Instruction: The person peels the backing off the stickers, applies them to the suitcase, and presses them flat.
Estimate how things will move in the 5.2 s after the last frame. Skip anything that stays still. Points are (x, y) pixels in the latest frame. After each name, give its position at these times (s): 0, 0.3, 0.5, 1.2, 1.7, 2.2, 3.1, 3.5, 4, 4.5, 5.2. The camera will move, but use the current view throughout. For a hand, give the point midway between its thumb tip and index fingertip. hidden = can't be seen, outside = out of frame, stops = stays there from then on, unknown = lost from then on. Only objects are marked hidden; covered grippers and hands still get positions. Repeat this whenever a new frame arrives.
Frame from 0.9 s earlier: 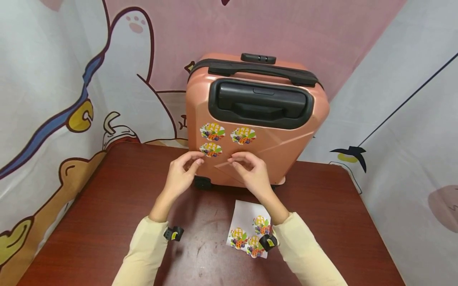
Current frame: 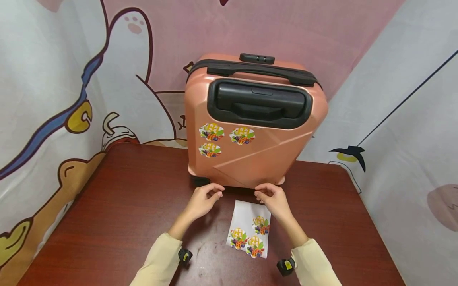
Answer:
colorful fruit sticker: (261, 225) (261, 225) (261, 225) (261, 225) (260, 225) (260, 222) (261, 221) (261, 221) (262, 221) (261, 221) (267, 214)
left hand: (228, 193) (232, 204) (236, 205) (239, 210) stops
right hand: (261, 192) (271, 204) (276, 212) (275, 222) (273, 221) (272, 218) (272, 217) (273, 217) (274, 217) (274, 219) (281, 215)

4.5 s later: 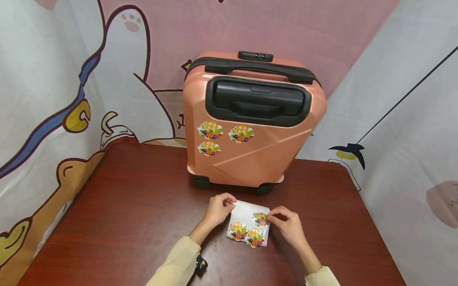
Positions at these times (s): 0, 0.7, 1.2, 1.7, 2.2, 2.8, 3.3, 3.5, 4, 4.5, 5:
colorful fruit sticker: (260, 219) (267, 212) (264, 208) (248, 202) (243, 198) (241, 185) (238, 174) (237, 172) (236, 169) stops
left hand: (240, 205) (240, 206) (238, 200) (245, 199) (241, 196) (239, 183) (238, 174) (236, 172) (235, 169) stops
right hand: (273, 217) (281, 214) (276, 208) (261, 203) (256, 199) (253, 186) (249, 176) (247, 174) (246, 171) stops

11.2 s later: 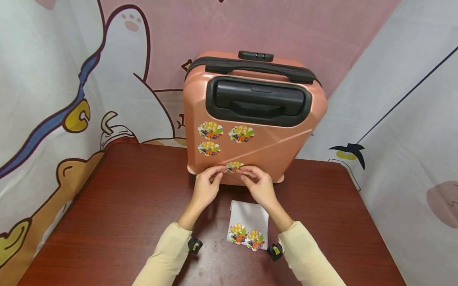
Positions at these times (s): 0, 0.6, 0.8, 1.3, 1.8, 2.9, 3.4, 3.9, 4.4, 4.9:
left hand: (229, 171) (229, 171) (230, 172) (229, 171) (229, 172) (231, 174) (233, 178) (233, 192) (232, 203) (234, 212)
right hand: (245, 173) (248, 175) (249, 172) (251, 173) (251, 167) (255, 170) (257, 175) (267, 188) (273, 207) (275, 222)

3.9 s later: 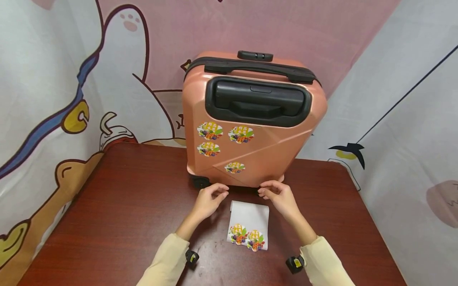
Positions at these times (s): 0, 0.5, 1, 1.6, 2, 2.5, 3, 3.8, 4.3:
left hand: (233, 192) (232, 204) (234, 213) (236, 220) (236, 220) (237, 219) stops
right hand: (267, 188) (273, 207) (275, 222) (272, 226) (271, 227) (272, 224) (273, 221) (263, 218) (255, 222)

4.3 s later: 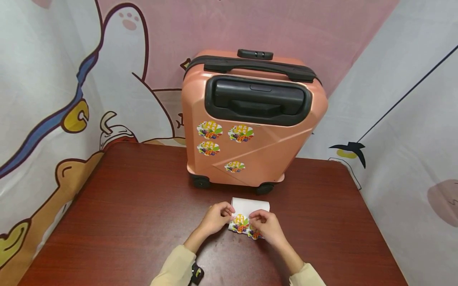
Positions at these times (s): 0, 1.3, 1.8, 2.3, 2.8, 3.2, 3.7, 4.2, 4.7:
colorful fruit sticker: (255, 230) (255, 229) (255, 229) (260, 226) (261, 221) (256, 212) (249, 209) (247, 204) (251, 194)
left hand: (238, 216) (239, 215) (240, 215) (239, 216) (235, 212) (236, 202) (244, 205) (244, 202) (248, 193)
right hand: (256, 221) (264, 223) (264, 224) (270, 223) (272, 218) (265, 209) (258, 206) (261, 203) (265, 197)

